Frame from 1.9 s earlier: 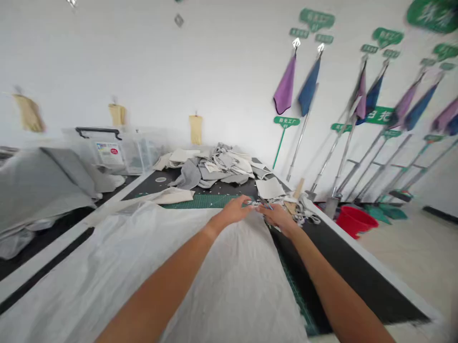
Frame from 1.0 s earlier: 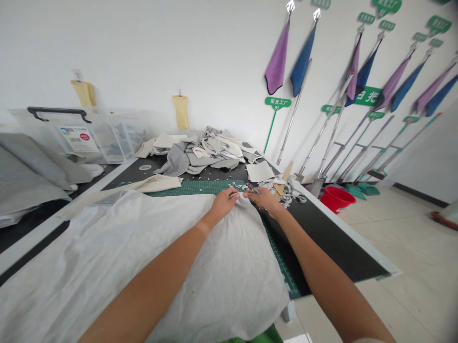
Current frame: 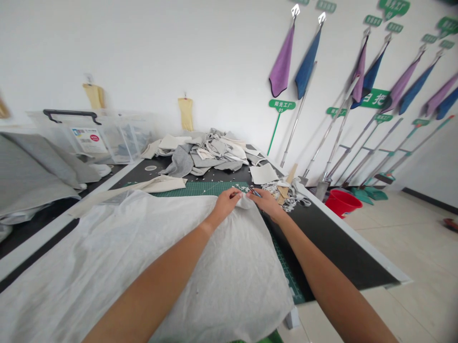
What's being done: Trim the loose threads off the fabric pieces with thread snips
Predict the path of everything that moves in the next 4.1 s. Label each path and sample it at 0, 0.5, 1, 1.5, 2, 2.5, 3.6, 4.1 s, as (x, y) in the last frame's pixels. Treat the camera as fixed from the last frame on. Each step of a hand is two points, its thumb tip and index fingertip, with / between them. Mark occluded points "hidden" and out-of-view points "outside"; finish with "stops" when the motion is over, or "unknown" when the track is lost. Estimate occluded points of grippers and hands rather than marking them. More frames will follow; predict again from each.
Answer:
blue-handled thread snips: (255, 192) (249, 192) (248, 192) (247, 192) (245, 192) (245, 193) (243, 193) (250, 195)

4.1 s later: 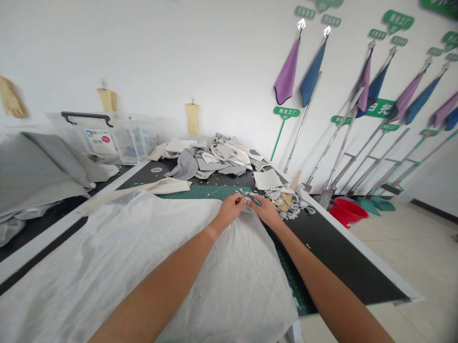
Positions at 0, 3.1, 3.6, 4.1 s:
large light grey fabric piece: (172, 267) hidden (230, 157) (202, 224)
blue-handled thread snips: (254, 200) hidden hidden (255, 118)

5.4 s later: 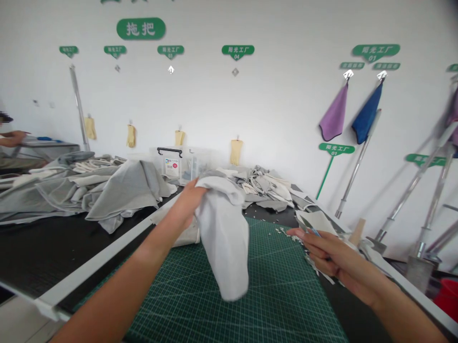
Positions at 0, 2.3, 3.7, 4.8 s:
large light grey fabric piece: (223, 233) (119, 194) stops
blue-handled thread snips: (309, 228) (266, 221) (278, 233) (279, 250)
cream rectangular fabric piece: (188, 235) (188, 235) (194, 211) (261, 285)
left hand: (214, 182)/(218, 177) (170, 197)/(167, 191) (207, 172)/(210, 172) (270, 248)/(269, 251)
right hand: (302, 231)/(298, 237) (259, 224)/(259, 233) (268, 237)/(263, 237) (272, 249)/(271, 259)

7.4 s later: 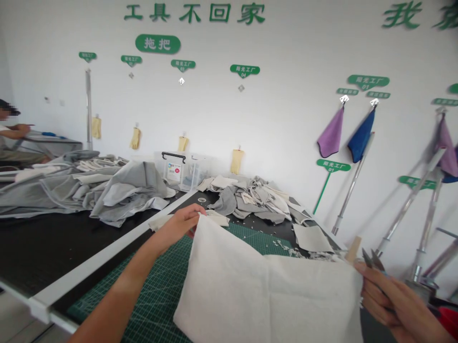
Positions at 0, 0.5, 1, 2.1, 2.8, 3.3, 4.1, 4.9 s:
blue-handled thread snips: hidden (330, 305) (346, 302) (236, 240) (242, 239) (243, 239) (240, 239) (235, 240)
cream rectangular fabric piece: (266, 297) (253, 298) (255, 306) stops
left hand: (205, 217)/(205, 218) (216, 259)/(204, 268) (217, 249)/(212, 259) (219, 240)/(225, 240) (226, 241)/(223, 247) (232, 244)/(229, 247) (229, 236)/(230, 239) (230, 238)/(232, 241)

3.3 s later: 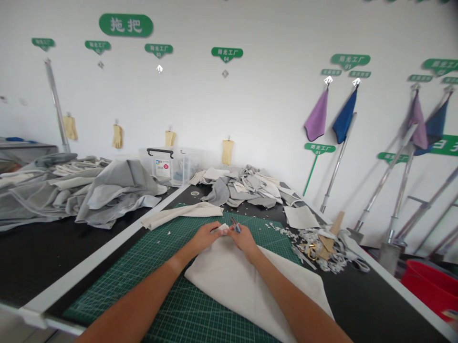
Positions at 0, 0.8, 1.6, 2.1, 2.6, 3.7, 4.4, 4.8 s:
blue-handled thread snips: (235, 226) (232, 226) (228, 227) stops

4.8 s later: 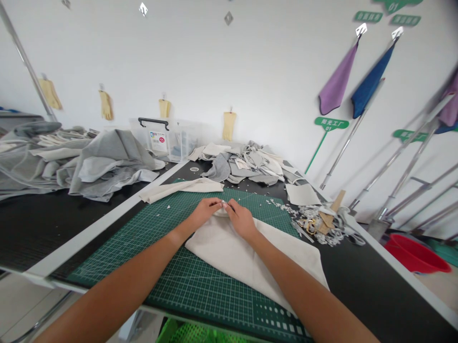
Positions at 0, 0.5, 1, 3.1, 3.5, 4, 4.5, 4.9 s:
blue-handled thread snips: (228, 206) (228, 207) (228, 206) (279, 216) (274, 218) (273, 227) (274, 223) (276, 220)
cream rectangular fabric piece: (250, 255) (250, 255) (251, 256) (222, 245) stops
left hand: (223, 204)/(224, 209) (223, 205)/(224, 209) (223, 205)/(224, 209) (199, 200)/(200, 199) (254, 224)/(253, 220) (250, 223)/(257, 221) (259, 221)/(256, 222) (260, 218)/(261, 218)
right hand: (226, 205)/(228, 211) (226, 205)/(228, 211) (226, 205)/(228, 212) (273, 216)/(280, 224) (266, 220)/(271, 225) (266, 216)/(276, 231) unknown

